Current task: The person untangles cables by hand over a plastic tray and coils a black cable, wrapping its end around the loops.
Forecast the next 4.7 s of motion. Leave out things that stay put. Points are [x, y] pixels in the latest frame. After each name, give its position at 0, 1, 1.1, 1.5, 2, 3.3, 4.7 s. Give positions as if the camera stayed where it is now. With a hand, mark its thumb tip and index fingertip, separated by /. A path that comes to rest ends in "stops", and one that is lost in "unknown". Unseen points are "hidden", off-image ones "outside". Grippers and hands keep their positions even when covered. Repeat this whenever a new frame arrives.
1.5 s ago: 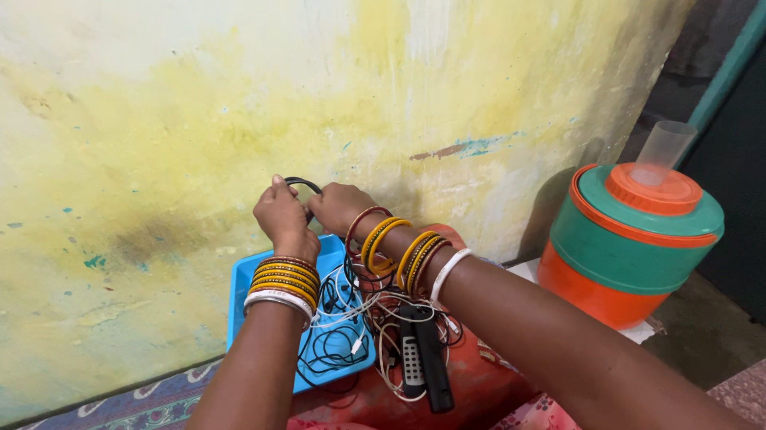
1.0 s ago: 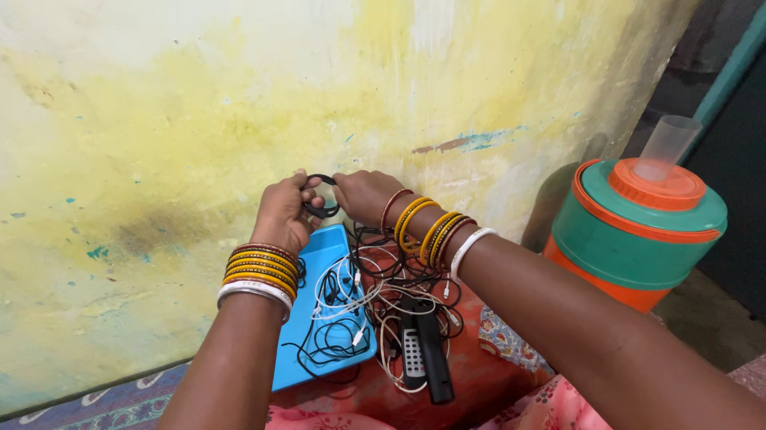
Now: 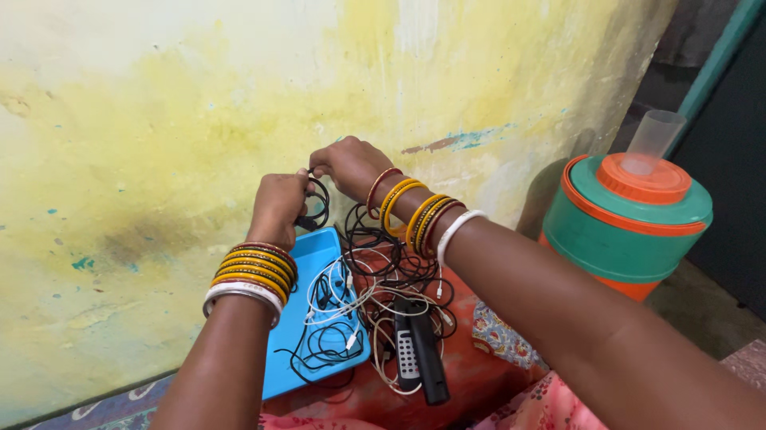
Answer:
coiled black cable: [314, 202] [312, 202] [311, 200] [302, 191] [319, 181] [301, 185] [316, 177]
left hand: [306, 170]/[313, 189] [301, 171]/[307, 190] [297, 170]/[304, 189] [270, 165]/[279, 179] [294, 158]/[302, 172] [276, 163]/[295, 182] [284, 161]/[304, 169]
right hand: [318, 170]/[316, 171] [323, 172]/[319, 170] [320, 176]/[316, 174] [310, 191]/[321, 206] [326, 180]/[340, 189] [327, 164]/[321, 159] [330, 176]/[338, 183]

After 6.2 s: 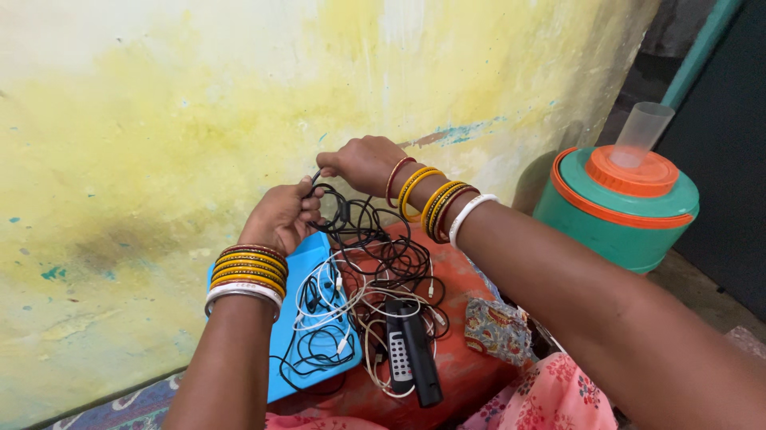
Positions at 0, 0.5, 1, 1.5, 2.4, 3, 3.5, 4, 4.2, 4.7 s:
coiled black cable: [327, 204] [331, 199] [319, 191] [322, 174] [328, 167] [348, 165] [356, 172] [356, 170] [343, 175] [324, 173]
left hand: [311, 176]/[318, 193] [317, 173]/[322, 188] [297, 170]/[309, 184] [296, 157]/[305, 168] [299, 154]/[314, 159] [331, 145]/[345, 155] [343, 143]/[353, 164] [350, 142]/[354, 168] [330, 146]/[341, 169] [302, 151]/[317, 163]
right hand: [327, 175]/[332, 171] [324, 159]/[332, 158] [330, 171]/[335, 179] [338, 167]/[330, 177] [336, 167]/[334, 161] [349, 156]/[358, 144] [358, 138]/[357, 137] [358, 128]/[356, 129] [354, 143]/[353, 142] [335, 169]/[336, 162]

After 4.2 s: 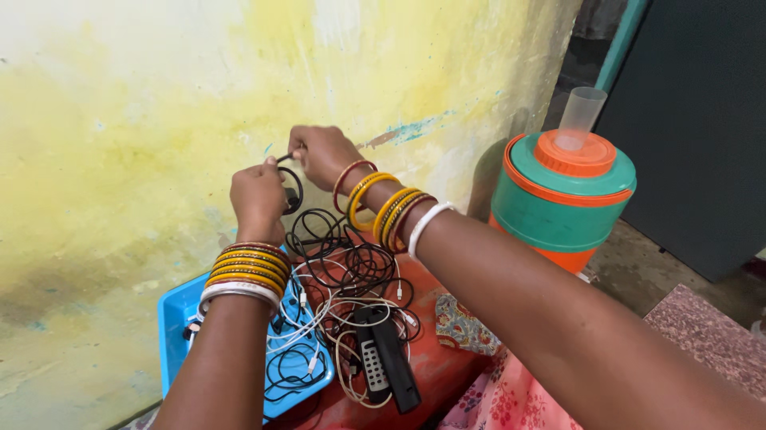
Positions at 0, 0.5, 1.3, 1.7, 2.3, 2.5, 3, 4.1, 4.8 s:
coiled black cable: [288, 186] [268, 186] [281, 181] [306, 187] [305, 194] [299, 196] [295, 197] [255, 188] [237, 199]
left hand: [271, 158]/[286, 180] [241, 165]/[259, 176] [253, 161]/[269, 173] [285, 159]/[300, 175] [286, 162]/[296, 179] [274, 167]/[283, 185] [268, 172]/[278, 190] [203, 171]/[226, 181] [189, 188]/[211, 189]
right hand: [297, 151]/[296, 151] [278, 182]/[280, 174] [287, 178]/[285, 175] [311, 173]/[305, 171] [303, 168]/[303, 166] [304, 175]/[312, 173] [295, 191]/[287, 194] [293, 242]/[287, 221] [298, 204]/[295, 195]

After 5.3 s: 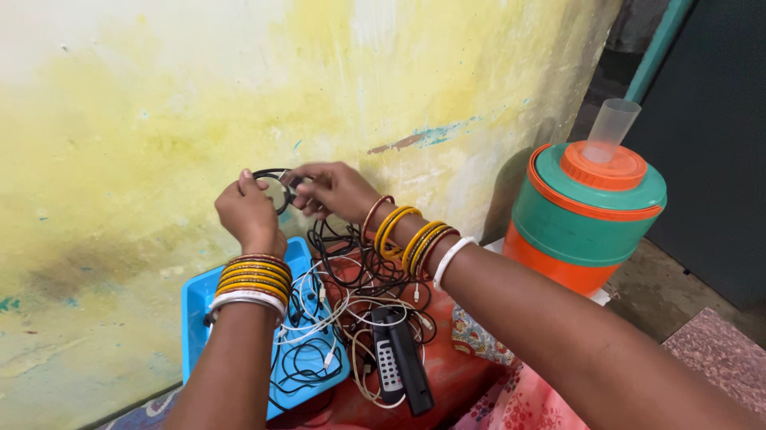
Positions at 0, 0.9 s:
coiled black cable: [273, 189] [246, 204]
left hand: [245, 172]/[267, 187] [220, 185]/[241, 189]
right hand: [303, 190]/[292, 183] [249, 198]/[245, 192]

